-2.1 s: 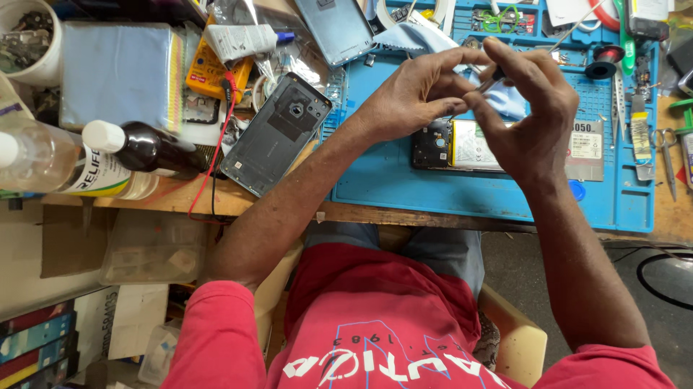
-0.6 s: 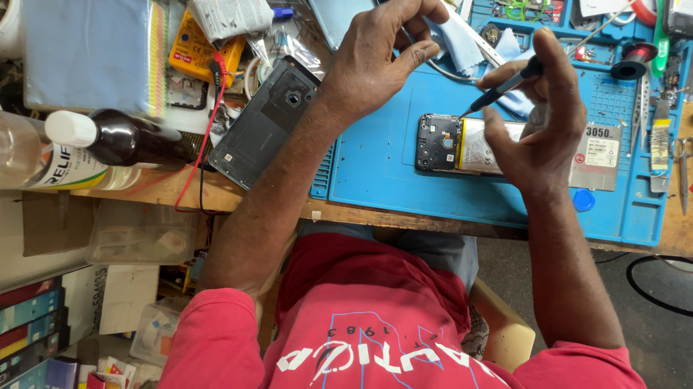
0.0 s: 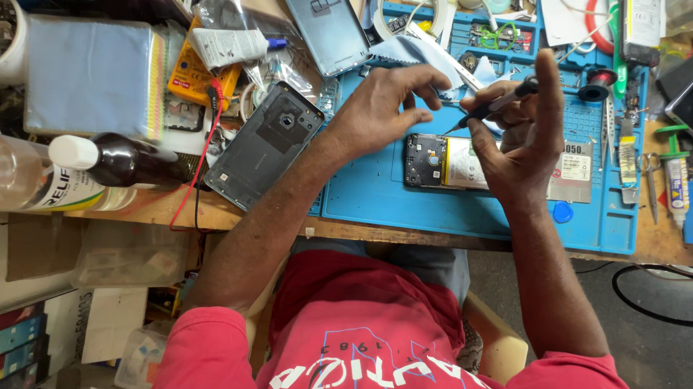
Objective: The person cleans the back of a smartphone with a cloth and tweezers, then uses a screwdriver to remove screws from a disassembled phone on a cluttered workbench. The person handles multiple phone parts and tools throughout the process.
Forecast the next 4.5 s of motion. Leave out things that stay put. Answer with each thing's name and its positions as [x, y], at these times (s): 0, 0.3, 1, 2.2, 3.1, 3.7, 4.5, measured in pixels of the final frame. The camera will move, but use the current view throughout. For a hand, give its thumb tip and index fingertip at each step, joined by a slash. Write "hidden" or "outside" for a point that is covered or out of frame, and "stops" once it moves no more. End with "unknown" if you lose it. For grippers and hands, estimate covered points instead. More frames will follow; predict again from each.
black precision screwdriver: [494, 106] [506, 109] [457, 114] [452, 109] [439, 111] [443, 107] [467, 122]
left hand: [429, 113]/[446, 82] [431, 133]/[442, 108] [412, 196]/[429, 109] [443, 130]/[464, 64] [444, 132]/[454, 81] [433, 134]/[439, 82] [385, 141]/[380, 135]
right hand: [469, 119]/[542, 64] [474, 119]/[570, 73] [435, 129]/[481, 80] [441, 117]/[453, 73] [433, 123]/[448, 69] [433, 124]/[460, 61] [441, 135]/[508, 85]

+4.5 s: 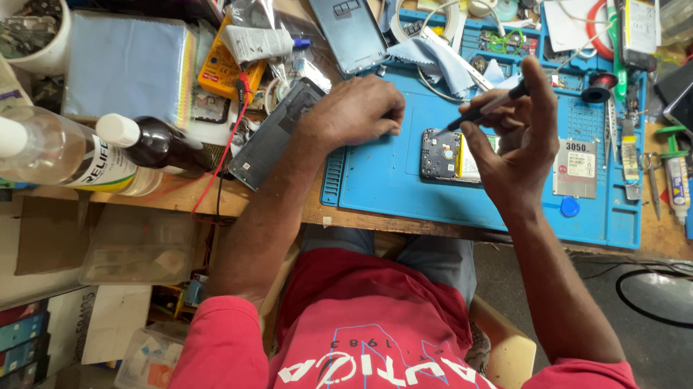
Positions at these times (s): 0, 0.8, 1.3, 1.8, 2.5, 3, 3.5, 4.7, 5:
black precision screwdriver: [484, 109] [456, 132] [459, 130] [458, 127] [461, 133] [463, 135] [484, 138] [469, 148] [464, 152]
left hand: [401, 134]/[397, 128] [421, 188]/[425, 130] [446, 155]/[470, 107] [453, 148]/[475, 96] [447, 156]/[466, 101] [429, 146]/[438, 120] [398, 155]/[397, 147] [422, 187]/[440, 129] [445, 170]/[476, 116]
right hand: [458, 124]/[524, 72] [437, 148]/[462, 101] [444, 144]/[462, 98] [447, 146]/[464, 97] [447, 148]/[470, 94] [451, 147]/[487, 93] [465, 146]/[523, 100] [447, 156]/[477, 113] [449, 162]/[466, 118]

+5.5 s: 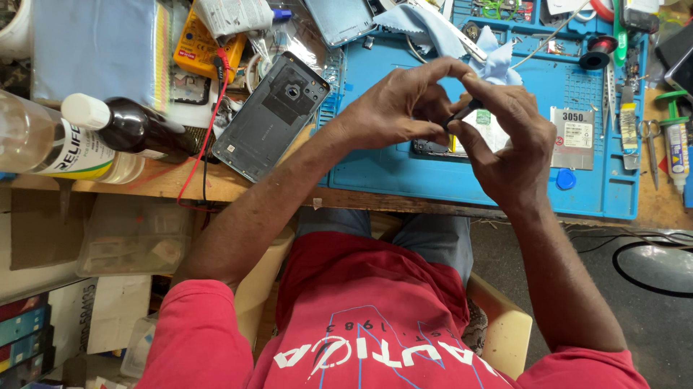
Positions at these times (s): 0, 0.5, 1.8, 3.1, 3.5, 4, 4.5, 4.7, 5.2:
black precision screwdriver: [460, 113] [461, 112] [458, 116] [459, 113] [457, 111] [463, 109] [487, 115] [465, 127] [480, 117]
left hand: [448, 135]/[476, 74] [448, 130]/[477, 77] [413, 174]/[433, 143] [425, 171]/[434, 146] [421, 155]/[420, 136] [406, 134]/[407, 118] [401, 137]/[400, 131] [392, 146]/[401, 119] [410, 160]/[419, 96]
right hand: [442, 129]/[466, 82] [445, 130]/[471, 82] [452, 128]/[474, 80] [450, 131]/[469, 82] [444, 135]/[464, 80] [452, 129]/[479, 69] [461, 126]/[523, 72] [450, 141]/[487, 93] [457, 128]/[512, 81]

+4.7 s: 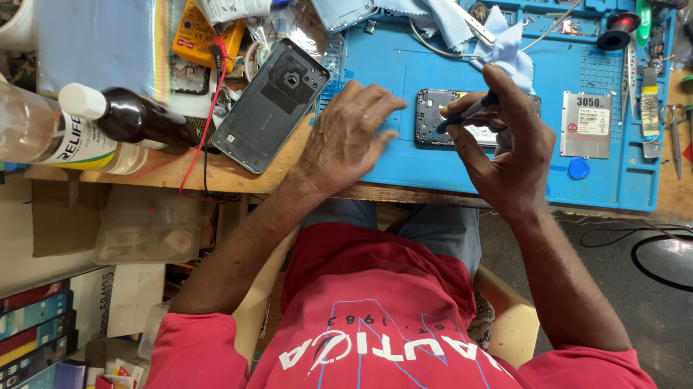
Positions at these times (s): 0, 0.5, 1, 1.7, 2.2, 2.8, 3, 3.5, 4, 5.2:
black precision screwdriver: [466, 113] [481, 102] [483, 67] [529, 89] [509, 93] [494, 78] [495, 75] [492, 78] [499, 74] [498, 76]
left hand: [392, 135]/[401, 106] [411, 149]/[420, 82] [416, 148]/[418, 71] [425, 150]/[433, 72] [425, 149]/[433, 73] [473, 90]/[500, 31] [479, 105]/[509, 24] [474, 107]/[496, 30] [484, 99]/[508, 40] [411, 87]/[415, 74]
right hand: [450, 128]/[487, 75] [458, 115]/[514, 62] [467, 77]/[523, 22] [515, 95]/[586, 50] [484, 99]/[542, 57] [475, 94]/[495, 43] [485, 94]/[503, 40] [478, 95]/[504, 37] [480, 94]/[506, 38] [481, 91]/[539, 21]

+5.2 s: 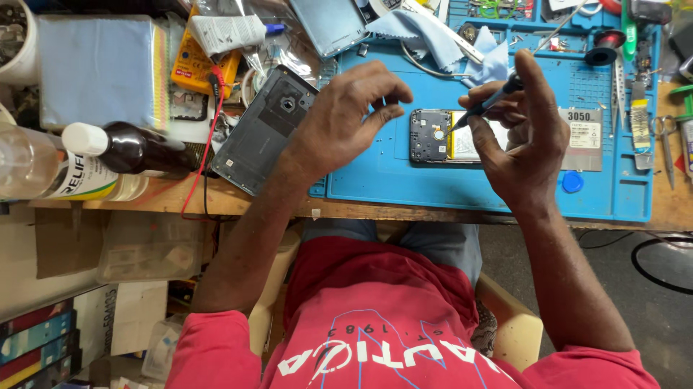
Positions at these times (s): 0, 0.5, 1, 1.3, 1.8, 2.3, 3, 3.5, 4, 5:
black precision screwdriver: [486, 104] [544, 94] [593, 153] [591, 153] [590, 151] [591, 152] [591, 152] [590, 151] [595, 150] [470, 87]
left hand: [403, 113]/[406, 101] [388, 133]/[384, 126] [416, 145]/[453, 129] [416, 143]/[460, 135] [420, 144]/[470, 132] [415, 142]/[464, 137] [412, 146]/[460, 132] [411, 146]/[478, 119] [423, 168]/[420, 92] [424, 162]/[419, 100]
right hand: [471, 116]/[522, 56] [517, 108]/[614, 66] [590, 152]/[655, 115] [591, 156]/[658, 123] [590, 156]/[657, 124] [589, 155]/[661, 123] [591, 157]/[658, 123] [591, 158]/[659, 122] [594, 146]/[607, 140] [451, 97]/[493, 47]

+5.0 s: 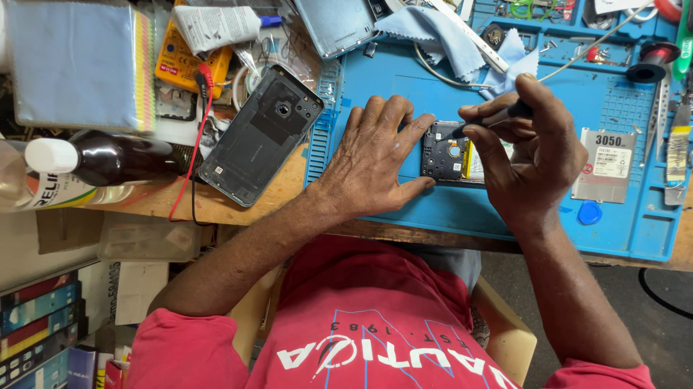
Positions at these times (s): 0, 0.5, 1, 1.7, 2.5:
black precision screwdriver: [487, 121] [462, 131] [461, 135] [460, 134] [470, 137]
left hand: [428, 187]/[428, 120] [426, 178]/[433, 114] [458, 157]/[469, 97] [462, 158]/[494, 76] [467, 150]/[485, 86]
right hand: [464, 126]/[520, 81] [445, 143]/[462, 94] [460, 138]/[474, 96] [450, 140]/[465, 99] [444, 145]/[471, 100]

